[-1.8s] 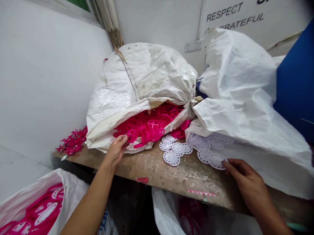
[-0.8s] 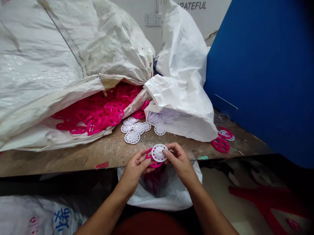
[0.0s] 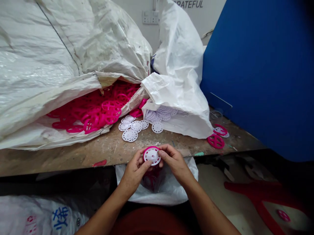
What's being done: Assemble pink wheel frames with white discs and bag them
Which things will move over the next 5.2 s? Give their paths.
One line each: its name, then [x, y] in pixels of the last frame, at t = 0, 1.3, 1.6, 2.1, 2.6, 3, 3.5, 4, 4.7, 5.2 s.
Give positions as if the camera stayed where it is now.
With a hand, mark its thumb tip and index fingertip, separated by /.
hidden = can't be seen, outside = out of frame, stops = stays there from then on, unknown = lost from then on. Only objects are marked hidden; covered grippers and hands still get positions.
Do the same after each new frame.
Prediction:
pink wheel frame: hidden hidden [99, 127] [149, 150] [150, 149] [149, 154] [151, 159] hidden hidden hidden
white perforated disc: hidden [157, 126] [154, 131] [156, 141] [151, 150] [149, 158] [151, 161] hidden hidden hidden
pink wheel frame: hidden hidden hidden hidden hidden hidden hidden hidden [119, 141] [147, 147]
white perforated disc: hidden hidden hidden hidden hidden hidden hidden hidden [160, 127] [148, 151]
left hand: [151, 159]/[150, 149] [84, 123]/[81, 122] [91, 129]/[93, 129] [145, 159]/[149, 156] [148, 150]/[147, 144] [146, 153]/[150, 148] [151, 162]/[151, 154] [107, 140]/[110, 133] [112, 141]/[114, 138] [145, 148]/[147, 142]
right hand: [158, 153]/[156, 152] [158, 130]/[157, 127] [159, 131]/[159, 128] [161, 140]/[162, 141] [159, 149]/[156, 142] [154, 153]/[150, 149] [155, 162]/[152, 155] [149, 122]/[151, 116] [163, 126]/[164, 122] [156, 148]/[151, 143]

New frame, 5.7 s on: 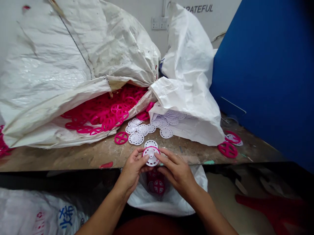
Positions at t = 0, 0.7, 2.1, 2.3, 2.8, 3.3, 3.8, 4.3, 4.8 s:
pink wheel frame: [151, 154] [154, 160] hidden hidden hidden hidden hidden hidden hidden
white perforated disc: [151, 157] [168, 156] hidden hidden hidden hidden hidden hidden hidden
pink wheel frame: [121, 138] [121, 138] [121, 138] [121, 137] [150, 154] [155, 161] [156, 171] hidden hidden
white perforated disc: [151, 144] [151, 144] [151, 144] [145, 147] [142, 152] [160, 172] [152, 176] hidden hidden
white perforated disc: [166, 133] [166, 133] [166, 133] [166, 133] [166, 133] [166, 133] [166, 133] [167, 133] [159, 148]
left hand: [151, 154]/[148, 150] [151, 160]/[151, 154] [138, 166]/[141, 158] [120, 145]/[123, 142] [142, 153]/[144, 150] [153, 162]/[155, 156] [156, 177]/[156, 165] [104, 126]/[102, 118] [130, 145]/[131, 141]
right hand: [161, 166]/[155, 155] [173, 158]/[171, 155] [157, 153]/[155, 148] [150, 152]/[149, 144] [158, 153]/[156, 146] [162, 158]/[158, 156] [163, 162]/[159, 158] [165, 134]/[167, 127] [165, 147]/[165, 140]

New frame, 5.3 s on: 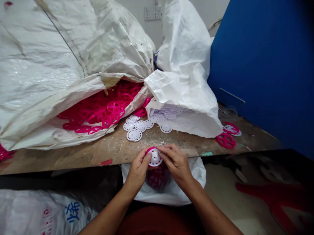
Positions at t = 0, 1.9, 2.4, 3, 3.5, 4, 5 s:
pink wheel frame: hidden hidden hidden [158, 152] [152, 164] hidden hidden
white perforated disc: hidden hidden hidden [158, 155] [153, 165] hidden hidden

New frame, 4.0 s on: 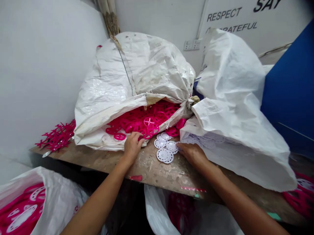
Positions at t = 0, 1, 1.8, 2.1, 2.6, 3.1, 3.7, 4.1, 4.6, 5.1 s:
pink wheel frame: hidden [181, 174] [192, 189] [192, 202] hidden hidden hidden hidden hidden hidden
white perforated disc: hidden [199, 176] [192, 191] [193, 205] hidden hidden hidden hidden hidden hidden
pink wheel frame: hidden [167, 159] [167, 159] [167, 159] [157, 155] [158, 162] [186, 179] [188, 185] hidden hidden
white perforated disc: hidden [176, 147] [176, 147] [176, 147] [176, 147] [175, 153] [181, 182] [184, 184] hidden hidden
left hand: [143, 138]/[144, 137] [183, 175]/[176, 165] [196, 198]/[190, 184] [193, 211]/[191, 194] [156, 162]/[157, 163] [154, 164]/[152, 161] [182, 180]/[183, 173] [189, 192]/[184, 181] [148, 156]/[149, 151] [148, 137]/[148, 134]
right hand: [181, 150]/[176, 146] [209, 182]/[205, 171] [200, 197]/[196, 183] [199, 203]/[194, 193] [169, 162]/[167, 150] [179, 158]/[175, 154] [193, 180]/[184, 175] [193, 194]/[189, 179] [172, 161]/[172, 151] [174, 154]/[172, 153]

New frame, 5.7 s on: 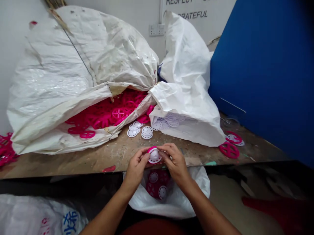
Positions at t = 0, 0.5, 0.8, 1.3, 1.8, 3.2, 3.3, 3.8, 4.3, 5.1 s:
pink wheel frame: [153, 153] [156, 156] [152, 162] hidden hidden hidden hidden hidden hidden hidden
white perforated disc: [155, 156] [157, 158] [151, 164] hidden hidden hidden hidden hidden hidden hidden
pink wheel frame: [87, 134] [87, 134] [87, 134] [88, 134] [125, 142] [154, 154] [156, 155] [158, 159] [145, 192] hidden
white perforated disc: [147, 133] [147, 133] [147, 133] [146, 133] [148, 141] [156, 156] [156, 158] [158, 161] hidden hidden
left hand: [150, 153]/[152, 149] [156, 160]/[154, 151] [151, 166]/[151, 157] [87, 136]/[90, 134] [118, 149]/[123, 147] [153, 155]/[154, 149] [152, 157]/[154, 150] [157, 165]/[156, 156] [127, 160]/[130, 152] [125, 144]/[126, 142]
right hand: [161, 152]/[156, 148] [162, 155]/[159, 150] [156, 161]/[152, 156] [145, 133]/[144, 129] [154, 135]/[153, 140] [165, 152]/[161, 150] [163, 154]/[159, 150] [161, 163]/[161, 157] [147, 139]/[145, 132] [154, 136]/[153, 131]

